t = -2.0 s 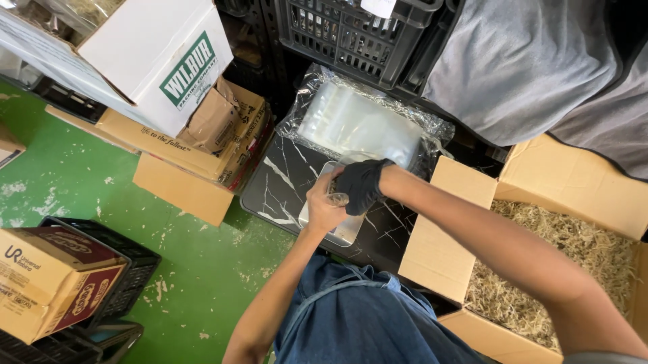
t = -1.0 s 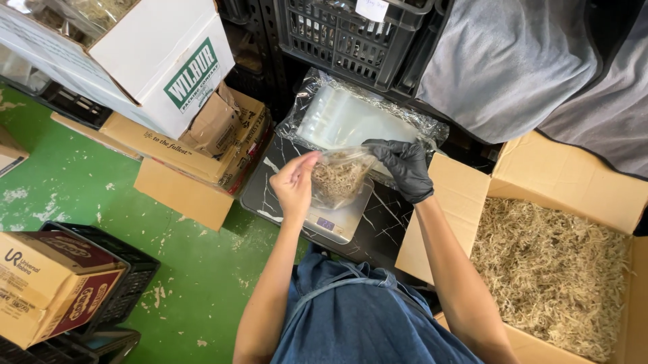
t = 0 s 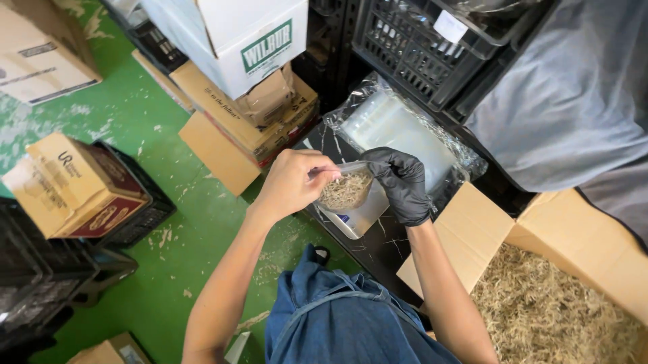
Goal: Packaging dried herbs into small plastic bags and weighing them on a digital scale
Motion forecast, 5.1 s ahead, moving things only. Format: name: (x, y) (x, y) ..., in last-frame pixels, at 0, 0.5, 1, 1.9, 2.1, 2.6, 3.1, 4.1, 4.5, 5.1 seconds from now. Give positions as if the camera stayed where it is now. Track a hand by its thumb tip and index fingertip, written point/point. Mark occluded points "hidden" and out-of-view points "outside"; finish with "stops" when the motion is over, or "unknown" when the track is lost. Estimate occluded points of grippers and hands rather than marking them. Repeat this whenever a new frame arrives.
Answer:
clear zip bag of dried herbs: (345, 188) (330, 197) (322, 161) (318, 144) stops
clear zip bag: hidden hidden hidden hidden hidden (395, 143) (578, 220) (556, 271) (551, 255) (587, 283)
open cardboard box of dried herbs: (547, 303) (547, 303) (547, 303) (547, 303) (547, 303) (547, 303) (547, 303) (559, 328) (581, 330) (581, 330)
left hand: (338, 174)/(336, 179) (323, 178)/(315, 186) (285, 159)/(283, 170) (307, 144)/(296, 135) (313, 141)/(303, 128) (369, 177)/(365, 170) (547, 207)/(556, 204) (537, 270)/(543, 267) (545, 289)/(540, 279) (619, 349)/(607, 346)
right hand: (365, 161)/(366, 159) (328, 166)/(325, 174) (336, 125)/(336, 129) (393, 172)/(400, 149) (392, 176)/(397, 155) (403, 164)/(401, 153) (541, 263)/(549, 254) (446, 344)/(445, 324) (447, 330)/(484, 315) (591, 349)/(610, 352)

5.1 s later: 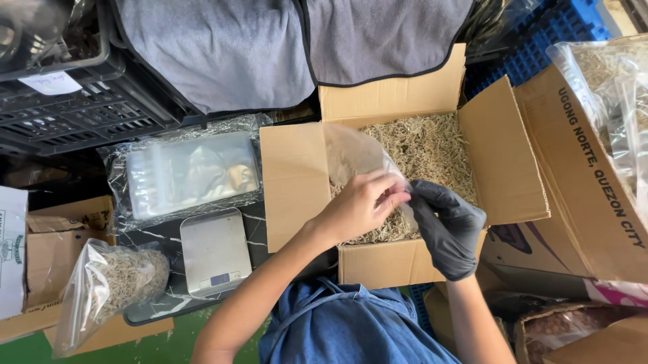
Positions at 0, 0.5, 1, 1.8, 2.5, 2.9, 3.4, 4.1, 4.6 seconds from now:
clear zip bag: (362, 164) (384, 184) (373, 150) (298, 196) (129, 322) outside (101, 348) (202, 268) (295, 201)
left hand: (410, 193)/(407, 195) (394, 206)/(394, 202) (390, 192)/(386, 189) (180, 205)/(180, 185) outside outside outside (289, 291)/(265, 216) (352, 291)/(403, 221)
right hand: (410, 198)/(416, 190) (444, 171)/(451, 167) (430, 172)/(417, 159) (262, 145)/(235, 147) (160, 234)/(139, 238) (147, 266)/(123, 267) (177, 275)/(153, 270) (275, 278)/(256, 252) (347, 249)/(345, 222)

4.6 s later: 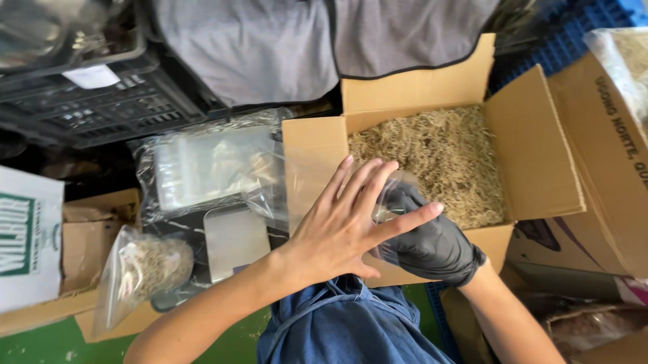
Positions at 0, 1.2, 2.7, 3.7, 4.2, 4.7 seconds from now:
clear zip bag: (324, 192) (388, 130) (283, 137) (417, 137) (418, 149) (418, 149)
handful of dried herbs: hidden hidden hidden (495, 127) (451, 123) (454, 131)
left hand: (377, 282)/(434, 210) (411, 164)/(364, 86) (282, 176)/(195, 136) (434, 166)/(406, 125) (438, 175)/(425, 127) (435, 172)/(425, 129)
right hand: (374, 239)/(373, 212) (490, 166)/(484, 153) (357, 201)/(348, 182) (470, 142)/(485, 107) (441, 149)/(447, 86) (453, 149)/(447, 113)

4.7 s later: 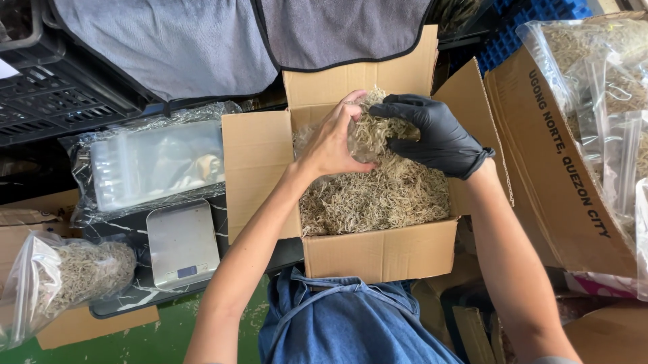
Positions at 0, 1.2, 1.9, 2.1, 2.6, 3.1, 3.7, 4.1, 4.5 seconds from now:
clear zip bag: (354, 144) (351, 146) (323, 126) (320, 127) (319, 124) (312, 126) (331, 123) (330, 126) (344, 127)
handful of dried herbs: hidden hidden hidden hidden hidden hidden (388, 112) (359, 114) hidden
left hand: (373, 167)/(359, 123) (378, 177)/(361, 128) (346, 164)/(323, 120) (343, 163)/(320, 116) (342, 161)/(326, 137) (340, 158)/(327, 143) (356, 159)/(357, 150) (368, 163)/(376, 152) (366, 166)/(374, 153)
right hand: (380, 144)/(372, 106) (366, 143)/(359, 138) (350, 206)/(348, 156) (344, 198)/(344, 160) (345, 223)/(326, 191) (337, 205)/(329, 193) (383, 127)/(380, 95) (364, 124)/(345, 90) (384, 103)/(375, 80)

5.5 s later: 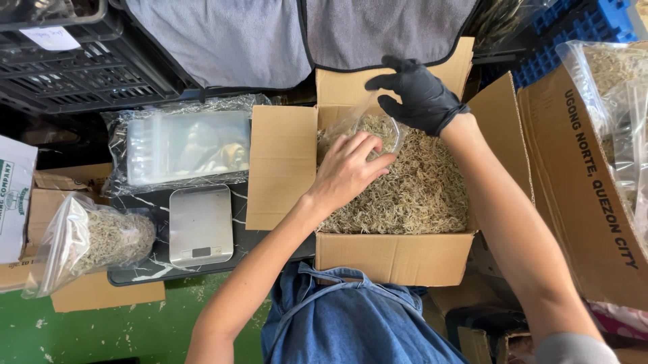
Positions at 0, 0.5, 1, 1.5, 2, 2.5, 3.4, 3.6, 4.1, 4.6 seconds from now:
clear zip bag: (370, 127) (367, 124) (345, 120) (343, 117) (345, 115) (339, 116) (379, 124) (374, 122) (391, 115) (377, 114)
handful of dried herbs: hidden hidden hidden hidden hidden (332, 209) (392, 118) (388, 113) (406, 105) hidden
left hand: (387, 168)/(389, 162) (386, 165)/(389, 158) (359, 156)/(360, 146) (356, 152)/(355, 142) (358, 149)/(360, 137) (347, 135)/(348, 122) (391, 162)/(400, 148) (392, 165)/(400, 149) (391, 163)/(397, 147) (387, 159)/(393, 152)
right hand: (381, 95)/(370, 85) (399, 130)/(397, 109) (396, 133)/(402, 128) (326, 230)/(312, 198) (307, 196)/(326, 185) (338, 206)/(328, 197) (406, 114)/(384, 99) (396, 124)/(376, 107) (423, 131)/(419, 71) (389, 133)/(385, 132)

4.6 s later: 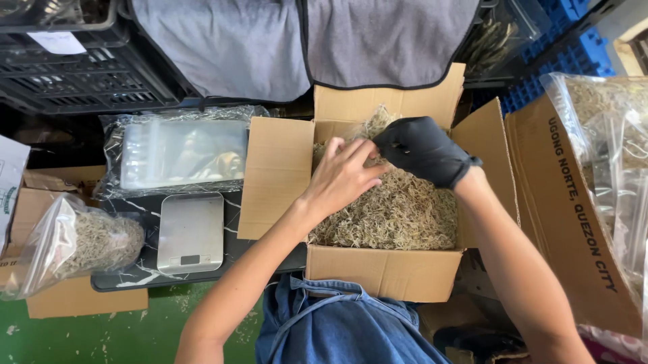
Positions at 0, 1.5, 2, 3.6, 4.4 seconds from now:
clear zip bag: (370, 133) (365, 145) (359, 138) (369, 175) (144, 220)
left hand: (378, 177)/(384, 170) (374, 176)/(374, 171) (366, 169)/(366, 167) (366, 195)/(361, 139) (161, 228)/(113, 202)
right hand: (381, 152)/(377, 151) (410, 118)/(407, 102) (389, 110)/(386, 100) (392, 138)/(374, 145) (136, 228)/(153, 216)

